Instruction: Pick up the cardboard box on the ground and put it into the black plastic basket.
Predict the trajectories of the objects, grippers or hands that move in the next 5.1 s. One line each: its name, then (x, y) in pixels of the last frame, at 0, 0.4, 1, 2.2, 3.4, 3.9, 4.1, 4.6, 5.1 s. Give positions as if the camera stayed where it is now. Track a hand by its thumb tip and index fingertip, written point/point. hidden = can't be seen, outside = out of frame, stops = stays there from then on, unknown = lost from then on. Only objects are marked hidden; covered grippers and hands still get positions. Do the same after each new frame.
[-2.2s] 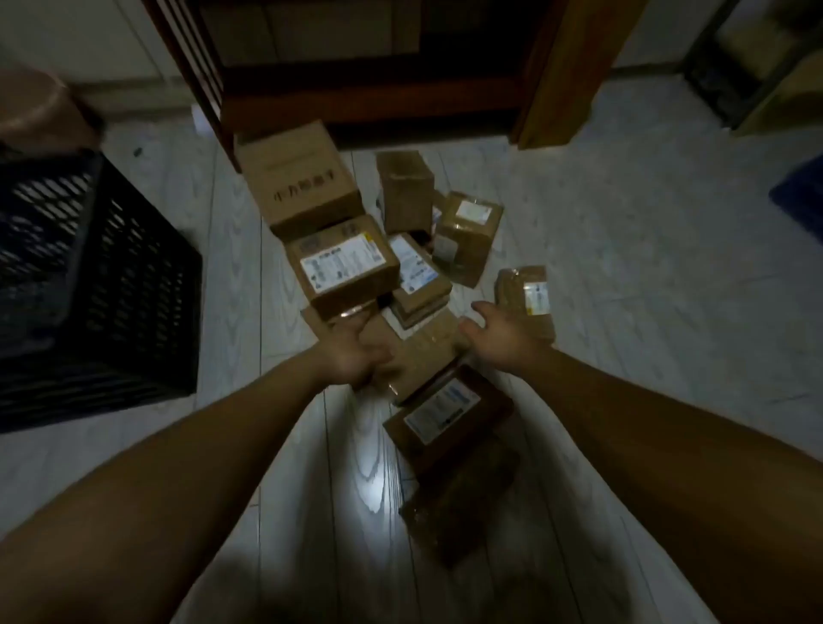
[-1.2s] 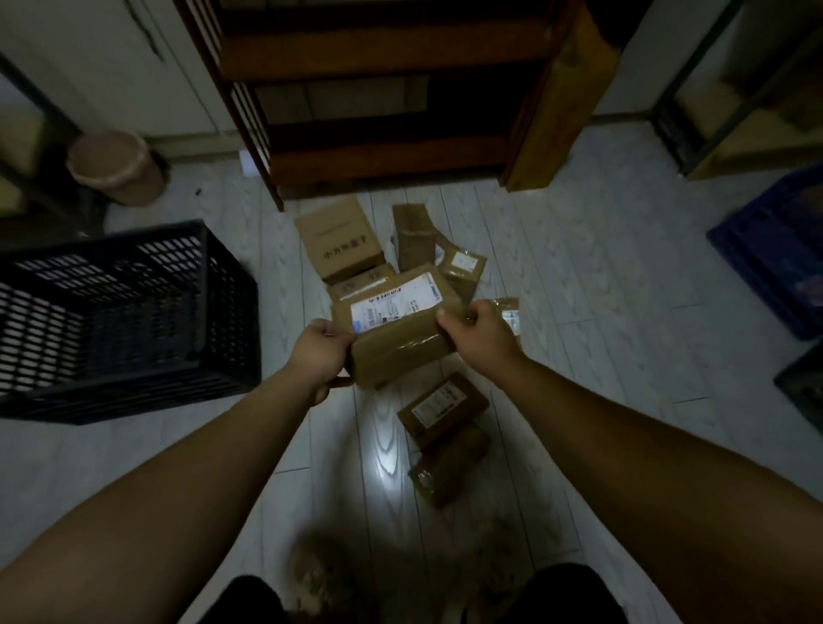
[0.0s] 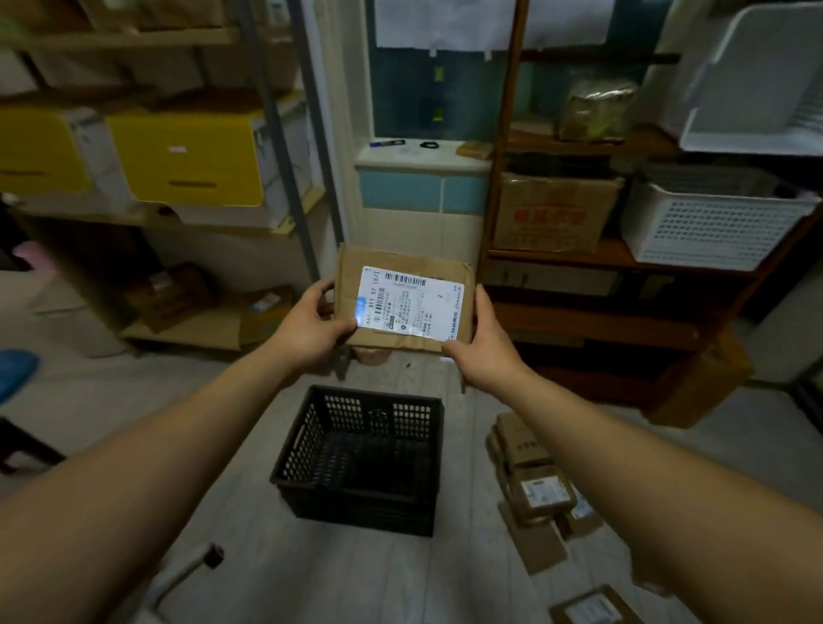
small cardboard box with white and blue label: (404, 301) (352, 286) (347, 299) (342, 439) stops
left hand: (357, 319)/(335, 276) (327, 320)/(309, 257) (324, 316)/(324, 280) (324, 447)/(327, 437) (299, 364)/(298, 342) (375, 344)/(386, 299) (480, 380)/(488, 322) (695, 513)/(690, 441) (704, 474)/(686, 429)
right hand: (435, 337)/(462, 276) (372, 323)/(397, 263) (360, 322)/(381, 289) (355, 455)/(359, 434) (354, 371)/(376, 357) (440, 397)/(485, 360) (581, 490)/(640, 439) outside outside

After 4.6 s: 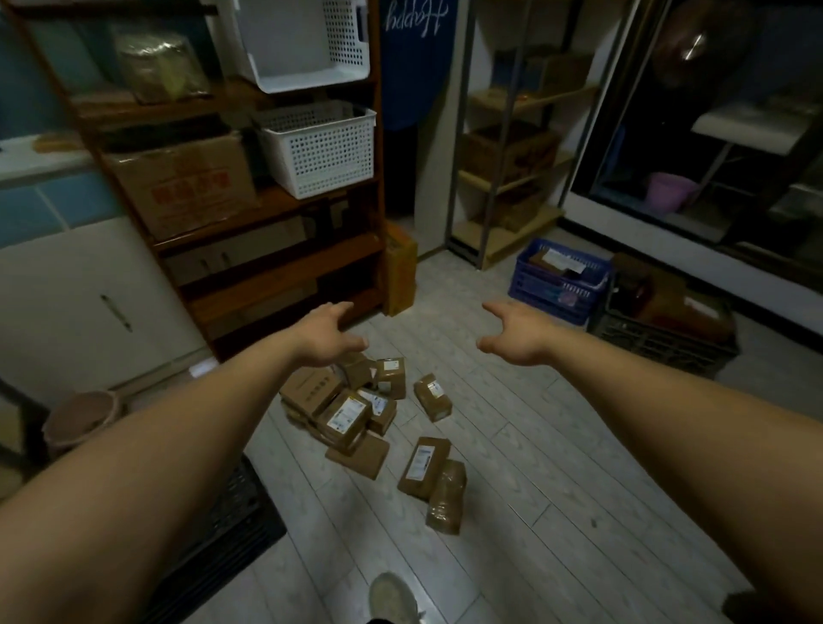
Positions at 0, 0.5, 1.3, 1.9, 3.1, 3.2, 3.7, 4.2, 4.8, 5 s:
flat cardboard box with white label and handwriting: (423, 467) (423, 467) (423, 467) (420, 465) (349, 231) (322, 209) (18, 257) outside outside outside
left hand: (368, 339)/(351, 299) (388, 317)/(371, 297) (419, 445)/(398, 443) (422, 476)/(412, 474) (344, 268)/(277, 221) (314, 252)/(237, 189) outside outside outside outside
right hand: (477, 339)/(486, 296) (466, 303)/(473, 280) (444, 406)/(441, 394) (436, 447)/(434, 441) (404, 237)/(406, 178) (381, 218)/(389, 151) (129, 271)/(136, 175) (8, 312)/(31, 239) outside outside

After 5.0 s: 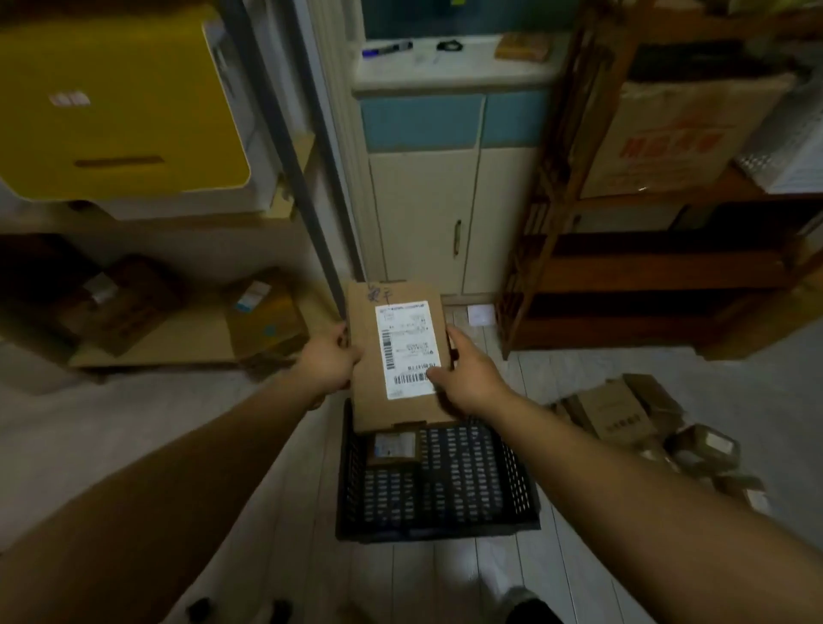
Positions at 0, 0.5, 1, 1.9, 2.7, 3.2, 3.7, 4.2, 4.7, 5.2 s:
flat cardboard box with white label and handwriting: (401, 355) (409, 450) (400, 487) (397, 485) (405, 493) (403, 493) (399, 499) stops
left hand: (360, 349)/(362, 324) (388, 452)/(384, 422) (395, 490)/(387, 463) (390, 491)/(378, 457) (385, 492)/(377, 461) (392, 512)/(391, 472) (389, 508)/(381, 475) (404, 503)/(383, 456) (587, 571)/(550, 458) outside
right hand: (427, 371)/(436, 323) (425, 460)/(429, 430) (412, 497)/(413, 455) (408, 491)/(412, 455) (429, 486)/(430, 484) (424, 508)/(419, 475) (420, 504)/(417, 490) (460, 491)/(468, 454) outside/(770, 532) outside

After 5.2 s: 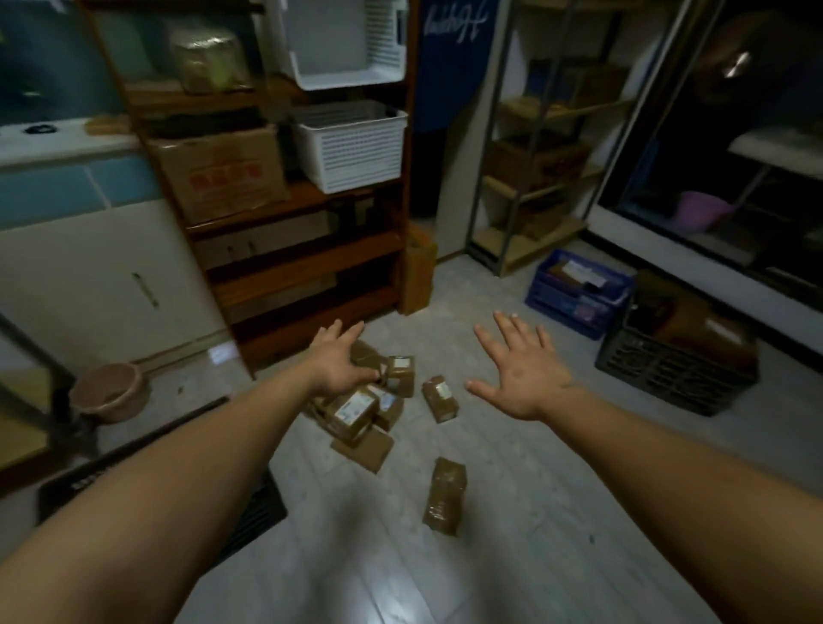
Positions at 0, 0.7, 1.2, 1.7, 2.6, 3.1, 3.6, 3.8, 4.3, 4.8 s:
long cardboard box wrapped in shiny tape: (445, 495) (445, 495) (445, 495) (448, 497) (393, 433) (295, 373) (177, 294) (127, 320) (53, 363) (153, 435)
left hand: (378, 370)/(362, 318) (442, 360)/(417, 343) (437, 436)/(404, 439) (439, 487)/(413, 510) (385, 435)/(365, 451) (270, 374)/(217, 387) (124, 304)/(110, 308) (47, 328)/(36, 322) outside (130, 449)/(118, 434)
right hand: (464, 377)/(477, 319) (493, 354)/(496, 324) (474, 394)/(468, 375) (449, 468)/(446, 445) (408, 399)/(410, 378) (324, 333)/(331, 303) (194, 274)/(242, 257) (158, 284)/(182, 271) (64, 354)/(112, 316) (162, 431)/(190, 394)

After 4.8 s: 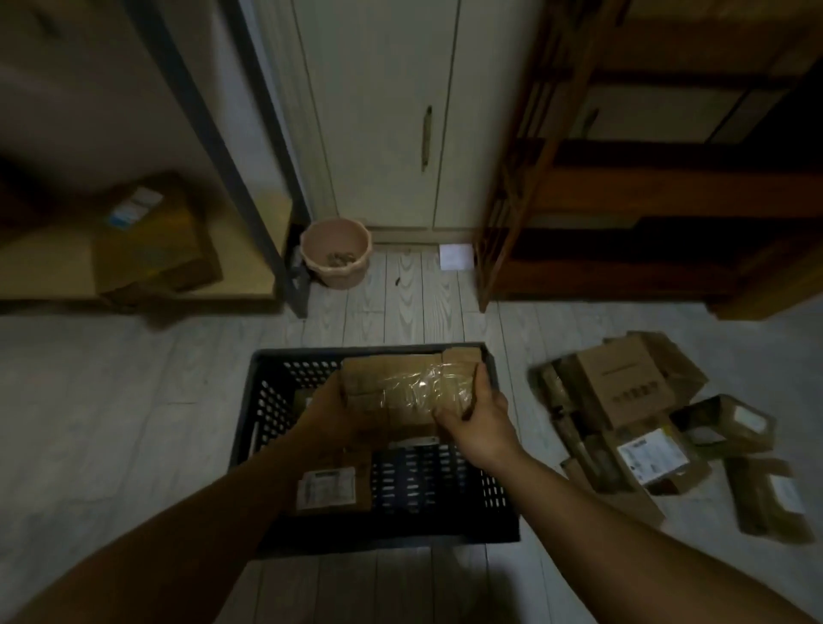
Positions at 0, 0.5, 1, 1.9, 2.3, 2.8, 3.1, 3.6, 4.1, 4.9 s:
long cardboard box wrapped in shiny tape: (409, 391) (412, 410) (411, 404) (413, 412) stops
left hand: (386, 415)/(379, 381) (399, 431)/(379, 387) (395, 429)/(379, 389) (421, 481)/(367, 381) unknown
right hand: (435, 405)/(484, 356) (425, 417)/(453, 387) (422, 417)/(449, 387) (571, 456)/(595, 363) unknown

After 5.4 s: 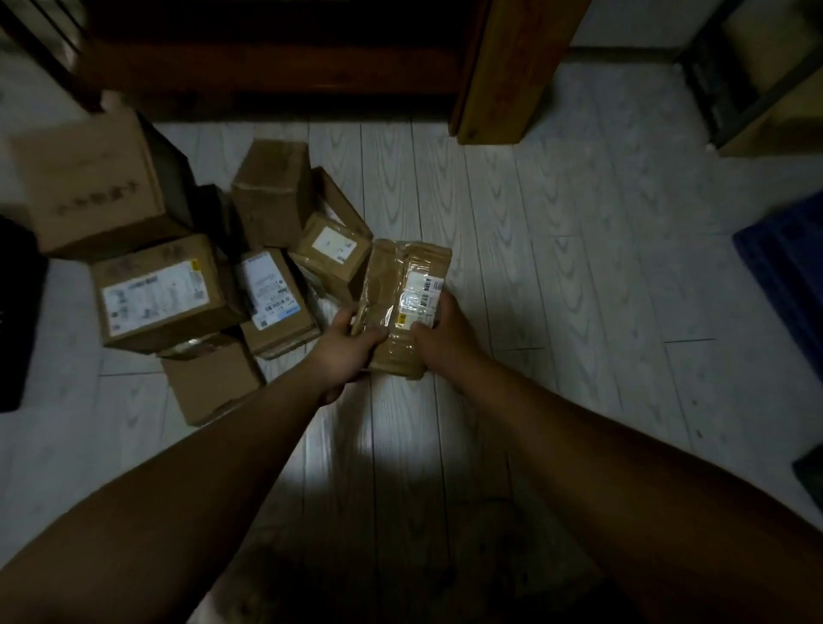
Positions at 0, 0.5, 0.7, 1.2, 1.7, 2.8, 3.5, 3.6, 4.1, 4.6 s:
taped cardboard box with white and yellow label: (401, 306) hidden hidden hidden hidden hidden outside outside outside outside

